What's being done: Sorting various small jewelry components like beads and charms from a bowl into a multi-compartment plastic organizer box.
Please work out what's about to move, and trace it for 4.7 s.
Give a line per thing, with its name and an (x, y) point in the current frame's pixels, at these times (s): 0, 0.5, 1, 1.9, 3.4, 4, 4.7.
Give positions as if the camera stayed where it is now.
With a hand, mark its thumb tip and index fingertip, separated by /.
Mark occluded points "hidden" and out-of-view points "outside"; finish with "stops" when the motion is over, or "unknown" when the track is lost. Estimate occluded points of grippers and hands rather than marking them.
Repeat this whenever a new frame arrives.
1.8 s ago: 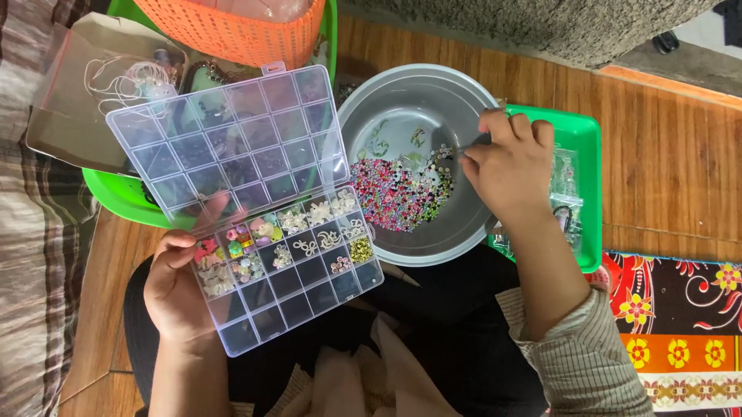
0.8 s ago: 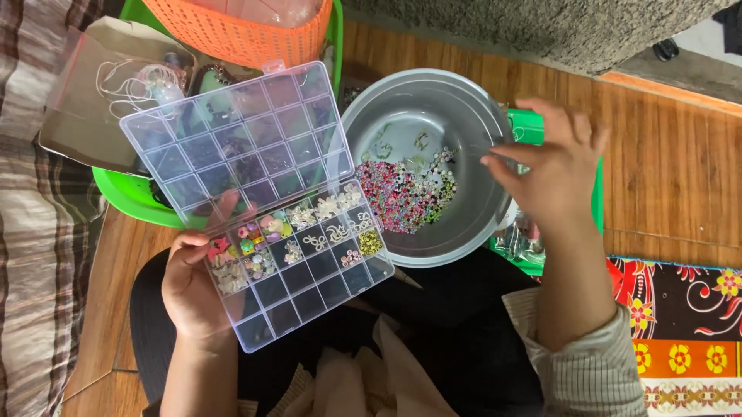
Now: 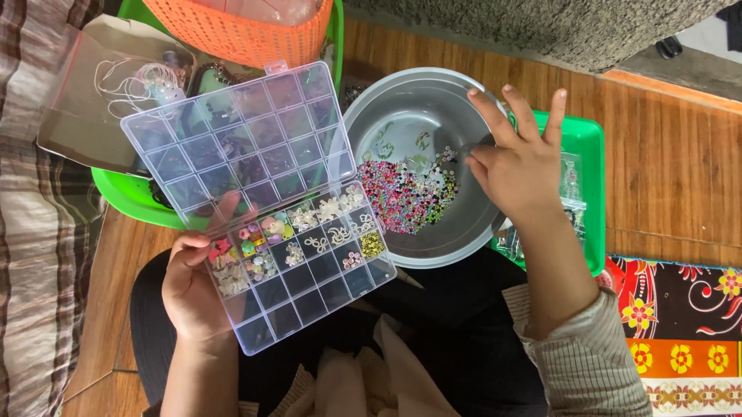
small metal tweezers: (471, 149) (465, 152) (460, 155) hidden (392, 237) (459, 152) hidden
right hand: (471, 158)/(477, 157) (424, 196)/(434, 190) (459, 164)/(463, 152) (407, 237)/(405, 230) (392, 251)/(399, 237) (459, 158)/(468, 149) (405, 195)/(415, 188)

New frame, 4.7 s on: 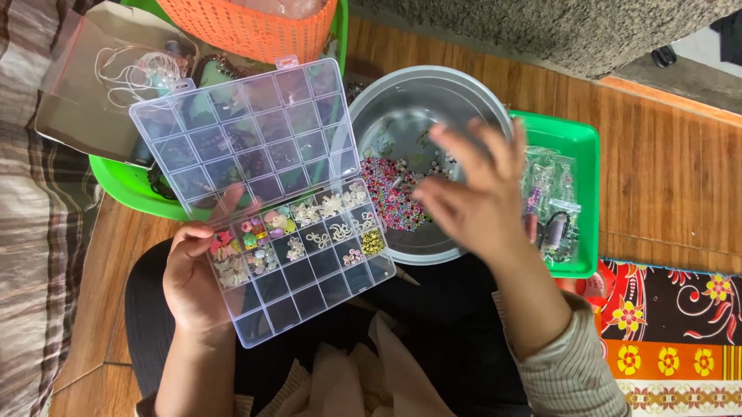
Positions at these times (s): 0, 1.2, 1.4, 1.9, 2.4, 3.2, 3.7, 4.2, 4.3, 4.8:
small metal tweezers: hidden (456, 153) (454, 153) (462, 157) (470, 160) (471, 150) (471, 143) (463, 148) (462, 148) (382, 237)
right hand: (409, 192)/(419, 186) (452, 163)/(457, 156) (452, 160)/(456, 156) (375, 244)/(372, 227) (469, 168)/(479, 155) (381, 245)/(379, 233) (468, 153)/(479, 147) (464, 157)/(469, 147) (463, 156)/(467, 148) (378, 246)/(378, 235)

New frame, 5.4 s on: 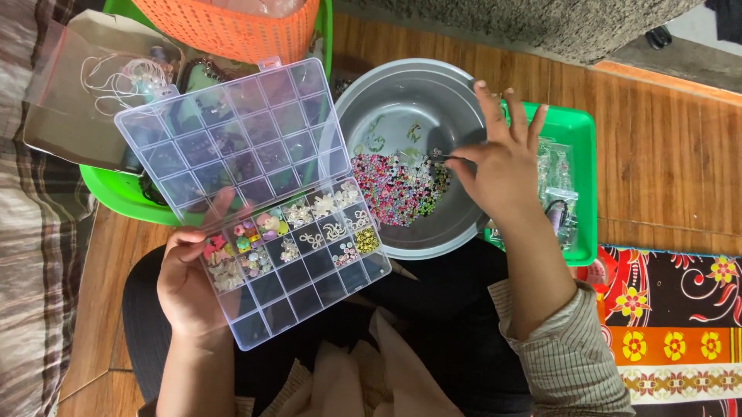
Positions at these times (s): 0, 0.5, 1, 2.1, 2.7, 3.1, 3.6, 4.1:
small metal tweezers: (448, 158) (442, 160) (376, 241) (435, 162) (427, 164) (424, 162) (420, 161) (408, 160)
right hand: (449, 166)/(454, 155) (443, 165)/(447, 154) (372, 253)/(375, 246) (434, 168)/(438, 163) (428, 167)/(433, 162) (400, 209)/(403, 207) (421, 172)/(426, 159) (412, 165)/(415, 158)

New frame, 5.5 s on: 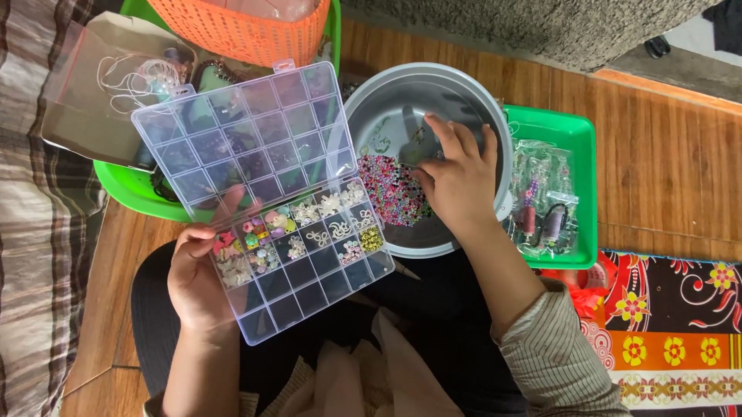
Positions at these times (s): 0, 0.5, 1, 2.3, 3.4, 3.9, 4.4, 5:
small metal tweezers: (415, 167) (416, 165) (417, 168) (435, 169) (419, 174) (419, 173) (413, 173) (425, 177)
right hand: (416, 174)/(424, 170) (421, 174)/(426, 168) (421, 168)/(426, 171) (443, 172)/(439, 166) (427, 178)/(427, 173) (424, 176)/(429, 178) (421, 177)/(422, 172) (395, 218)/(400, 206)

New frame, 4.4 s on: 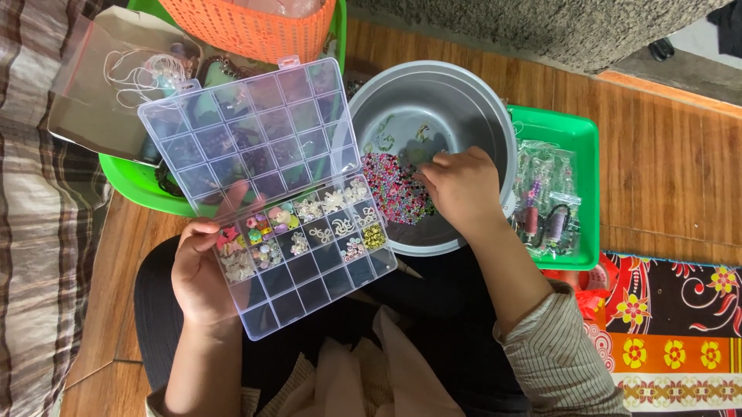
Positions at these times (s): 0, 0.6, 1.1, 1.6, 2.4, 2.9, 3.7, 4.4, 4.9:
small metal tweezers: (417, 170) (429, 175) (439, 179) (438, 187) (431, 172) (430, 174) (389, 209) (451, 162) (442, 171)
right hand: (425, 175)/(426, 169) (399, 215)/(404, 203) (444, 181)/(449, 183) (445, 190)/(450, 194) (426, 178)/(434, 173) (435, 179)/(440, 177) (392, 216)/(391, 214) (455, 166)/(458, 161) (445, 176)/(447, 169)

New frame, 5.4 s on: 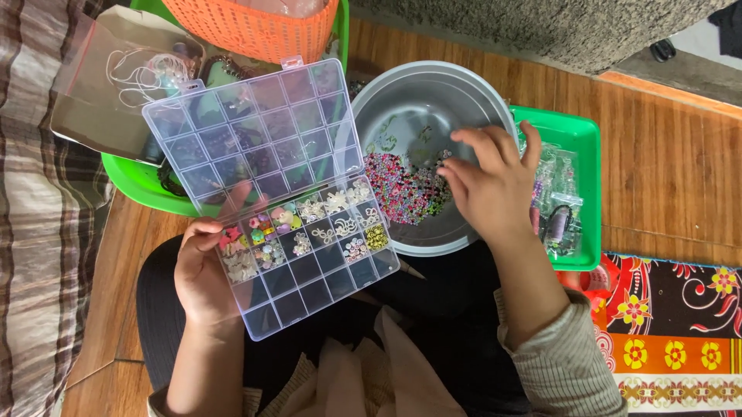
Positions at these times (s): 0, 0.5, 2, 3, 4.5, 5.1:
small metal tweezers: (443, 166) (431, 181) (441, 172) (439, 177) (450, 174) (438, 177)
right hand: (442, 168)/(447, 164) (425, 189)/(433, 180) (444, 175)/(446, 176) (441, 180)/(443, 177) (451, 182)/(456, 175) (440, 181)/(442, 179)

